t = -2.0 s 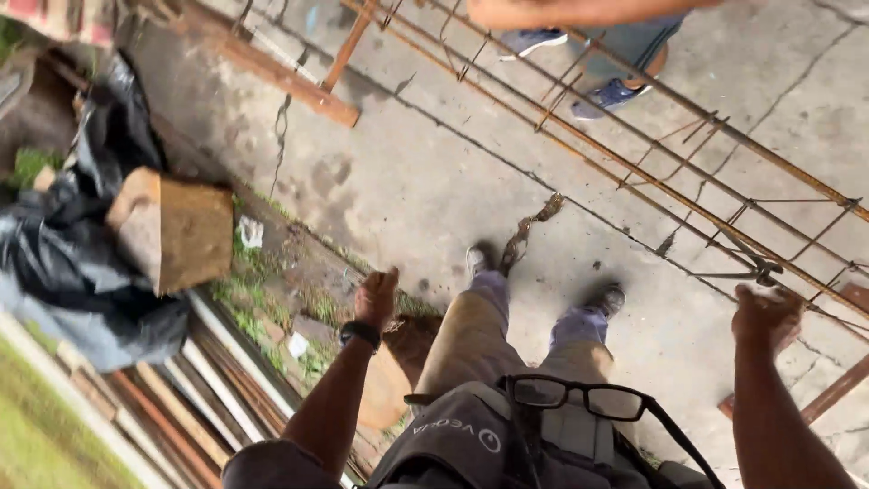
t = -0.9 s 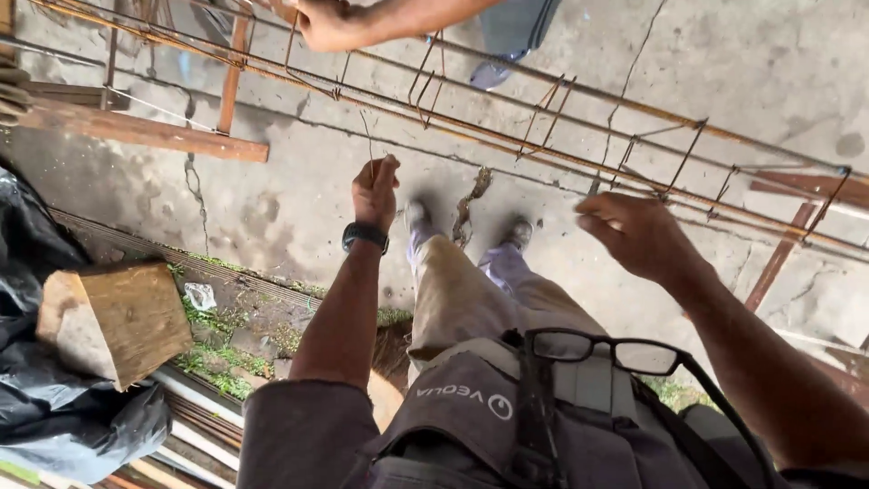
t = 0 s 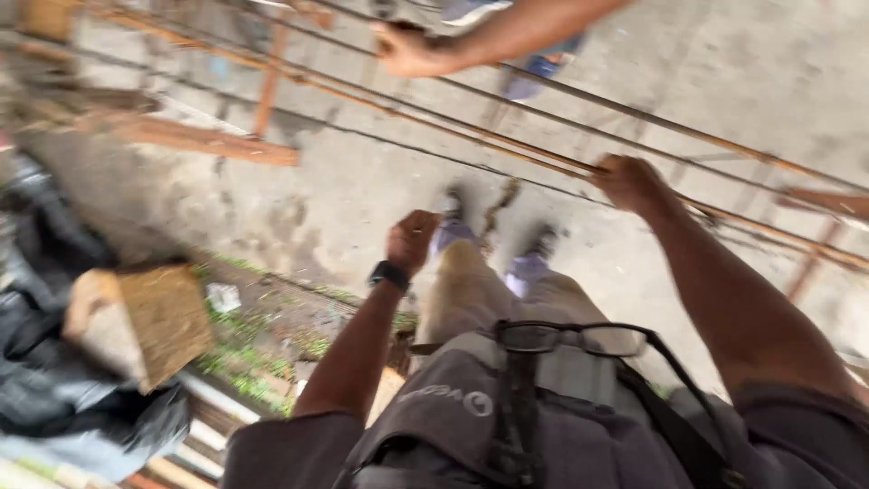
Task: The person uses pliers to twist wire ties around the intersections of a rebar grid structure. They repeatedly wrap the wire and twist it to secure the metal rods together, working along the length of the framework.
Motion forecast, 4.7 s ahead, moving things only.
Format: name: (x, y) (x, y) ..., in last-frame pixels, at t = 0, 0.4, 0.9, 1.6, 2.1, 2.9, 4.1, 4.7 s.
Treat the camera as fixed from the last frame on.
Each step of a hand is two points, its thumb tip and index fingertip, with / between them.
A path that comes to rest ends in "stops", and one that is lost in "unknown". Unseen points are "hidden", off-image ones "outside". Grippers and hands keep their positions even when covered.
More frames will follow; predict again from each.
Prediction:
bundle of tie wire: hidden hidden (447, 202) hidden hidden (548, 185) (589, 183) (602, 180)
long rebar cage: (516, 115) (482, 113) (493, 108) (554, 129) (574, 137) (567, 138) (569, 136) (573, 130)
left hand: (437, 218)/(435, 222) (448, 215)/(444, 226) (456, 202)/(457, 213) (485, 236)/(471, 239) (503, 235)/(480, 247) (572, 206)/(548, 212) (601, 182)/(598, 182) (596, 179)/(600, 182)
right hand: (590, 177)/(595, 175) (599, 163)/(607, 167) (611, 169)/(615, 162) (615, 184)/(617, 189) (608, 171)/(610, 183) (610, 175)/(613, 192) (613, 166)/(621, 172) (632, 126)/(623, 171)

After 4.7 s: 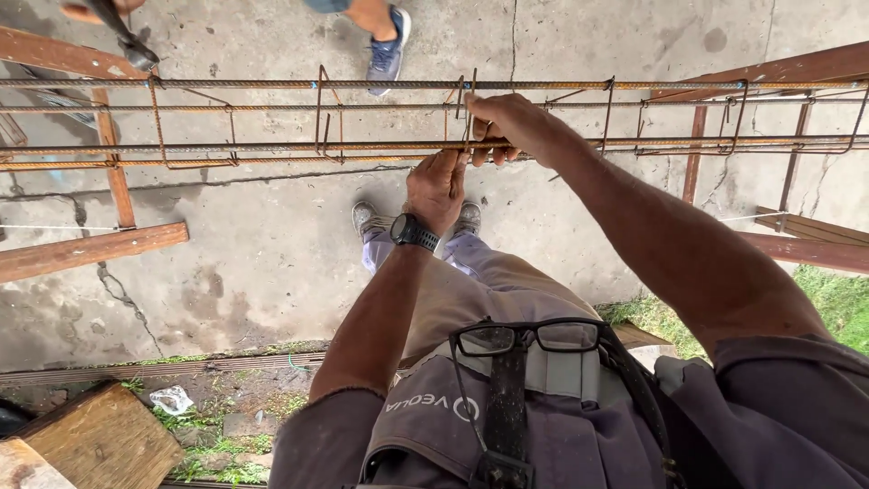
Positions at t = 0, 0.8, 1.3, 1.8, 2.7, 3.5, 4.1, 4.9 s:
long-handled steel pliers: (589, 147) (589, 147) (589, 147) (589, 147) (589, 147) (589, 147) (589, 147) (683, 262)
bundle of tie wire: (462, 156) (352, 212) (355, 211) (357, 211) (350, 229) (354, 290) (459, 164) (363, 242)
long rebar cage: (407, 120) (407, 122) (347, 127) (362, 126) (385, 116) (381, 114) (431, 109) (414, 118)
left hand: (459, 156)/(464, 157) (470, 159)/(462, 166) (468, 160)/(472, 154) (465, 156)/(470, 152) (461, 154)/(457, 158) (448, 170)/(455, 175) (453, 168)/(467, 173) (451, 168)/(435, 192)
right hand: (463, 96)/(475, 142) (472, 166)/(479, 158) (479, 142)/(483, 156) (469, 153)/(473, 169) (467, 125)/(472, 130) (440, 143)/(462, 153) (633, 169)/(640, 180) (677, 275)/(677, 269)

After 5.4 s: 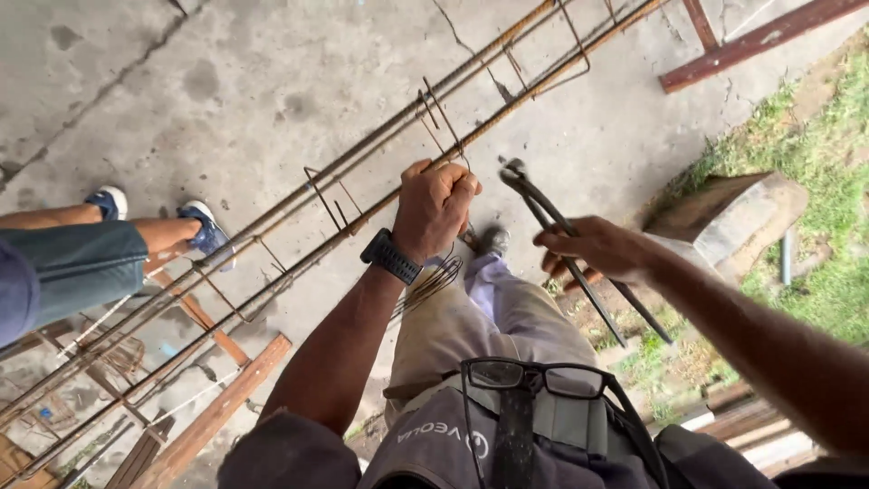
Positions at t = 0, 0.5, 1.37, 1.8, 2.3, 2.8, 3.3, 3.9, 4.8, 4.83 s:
long-handled steel pliers: (570, 244) (543, 233) (524, 241) (525, 240) (520, 247) (498, 213) (493, 198) (516, 238) (517, 226) (519, 229)
bundle of tie wire: (432, 283) (428, 285) (430, 284) (432, 280) (428, 284) (466, 184) (507, 205) (561, 232) (541, 230) (555, 233)
left hand: (473, 177)/(478, 196) (473, 183)/(479, 195) (475, 185)/(482, 196) (478, 190)/(482, 202) (479, 192)/(481, 199) (493, 190)/(479, 199) (510, 150)/(497, 178) (503, 139)/(495, 183) (514, 157)/(497, 181) (516, 160)/(498, 182)
right hand: (544, 238)/(536, 247) (504, 226)/(503, 228) (496, 230)/(507, 254) (502, 226)/(498, 252) (491, 228)/(495, 254) (493, 223)/(493, 232) (500, 228)/(505, 217) (521, 298)/(540, 293) (534, 284)/(549, 272) (534, 283)/(549, 272)

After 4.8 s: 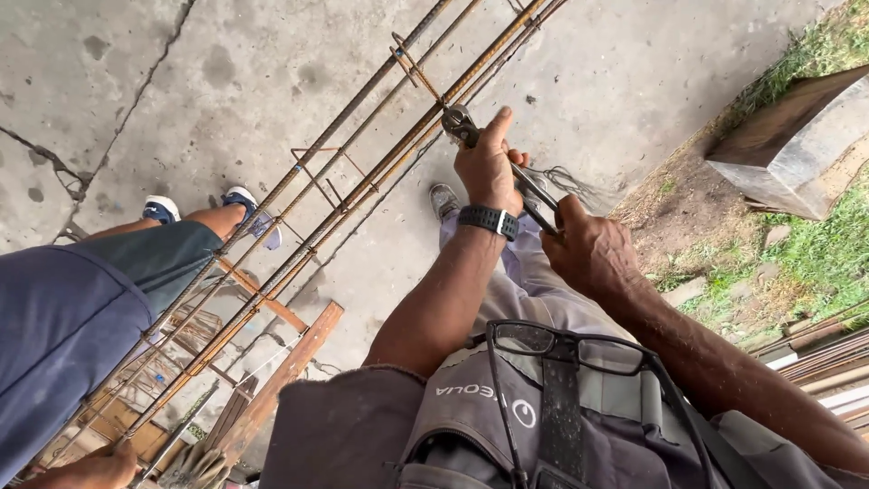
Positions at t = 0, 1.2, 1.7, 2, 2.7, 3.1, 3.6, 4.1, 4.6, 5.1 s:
long-handled steel pliers: (521, 183) (519, 177) (508, 182) (510, 188) (506, 185) (502, 182) (496, 179) (497, 179) stops
bundle of tie wire: (559, 183) (568, 211) (523, 248) (516, 274) (512, 269) (507, 268) (471, 280) (392, 277) stops
left hand: (506, 106)/(492, 134) (515, 109)/(512, 155) (502, 134)/(505, 163) (517, 158)/(505, 157) (499, 145)/(494, 149) (494, 139)/(492, 145) (470, 167)/(478, 174) (439, 172)/(450, 193) stops
right hand: (544, 239)/(560, 226) (556, 247)/(573, 226) (536, 270)/(542, 266) (553, 237)/(530, 225) (551, 239)/(525, 216) (536, 242)/(518, 215) (538, 232)/(523, 204) (529, 237)/(519, 204) (530, 243)/(521, 214) (526, 242)/(521, 215)

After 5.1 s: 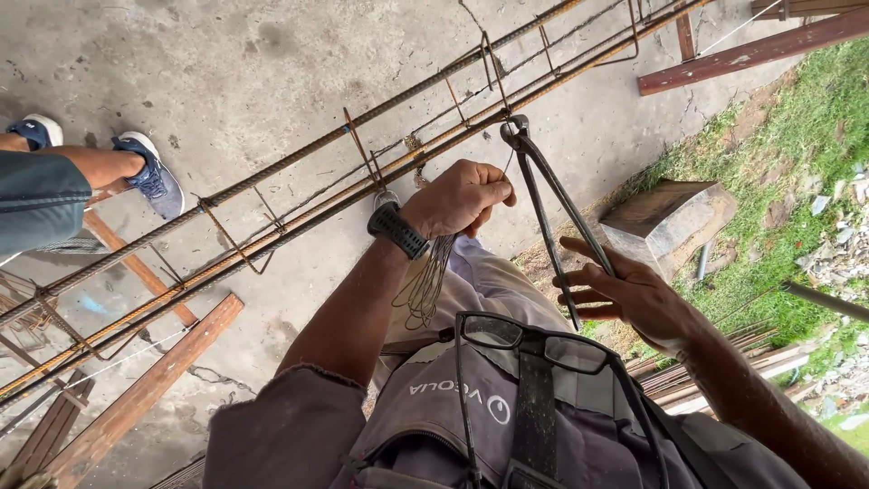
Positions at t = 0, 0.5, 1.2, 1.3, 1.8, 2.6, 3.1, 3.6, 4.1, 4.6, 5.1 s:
long-handled steel pliers: (554, 211) (555, 213) (542, 205) (537, 203) (531, 199) (544, 211) (545, 200) (860, 140) (536, 211) stops
bundle of tie wire: (429, 276) (436, 276) (440, 294) (442, 294) (505, 270) (567, 284) (568, 247) (852, 226) hidden hidden hidden
left hand: (505, 186)/(509, 206) (507, 191)/(510, 210) (500, 201)/(504, 212) (501, 198)/(505, 202) (557, 180)/(521, 183) (554, 136)/(550, 176) (566, 143)/(545, 166) outside (548, 191)/(522, 208) (566, 183)/(548, 209) (569, 188)/(563, 192)
right hand: (585, 266)/(563, 241) (580, 263)/(565, 245) (559, 263)/(550, 255) (555, 263)/(545, 254) (543, 257)/(536, 251) (559, 280)/(552, 250) (552, 284)/(560, 285) (787, 249)/(801, 242) (531, 286)/(549, 291) (556, 272)/(561, 270) (565, 278)/(562, 273)

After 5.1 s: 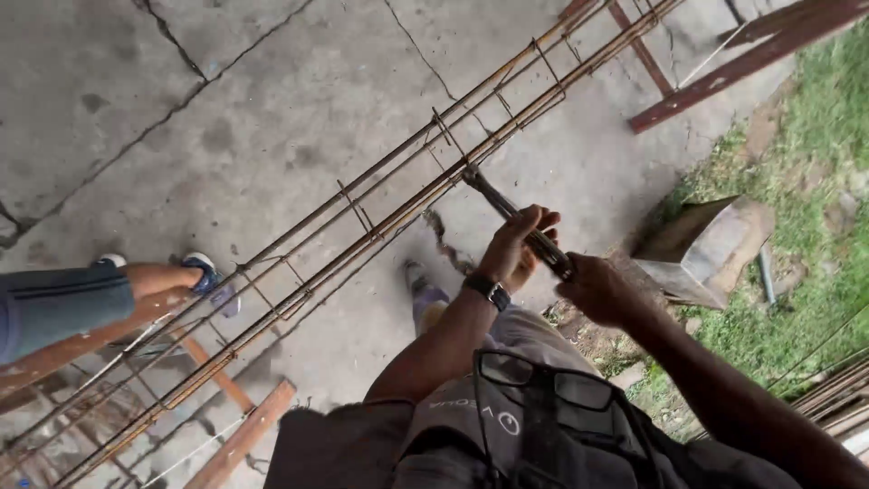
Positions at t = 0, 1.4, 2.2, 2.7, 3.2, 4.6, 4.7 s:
long-handled steel pliers: (520, 224) (546, 216) (609, 223) (631, 235) (649, 244) (493, 484) (511, 464)
bundle of tie wire: hidden (551, 234) (620, 310) (533, 294) hidden outside outside
left hand: (544, 201)/(544, 208) (538, 184)/(547, 196) (606, 241)/(609, 243) (553, 302)/(551, 324) (503, 330)/(507, 324) outside outside
right hand: (564, 285)/(563, 283) (592, 272)/(591, 269) (642, 274)/(647, 289) unknown

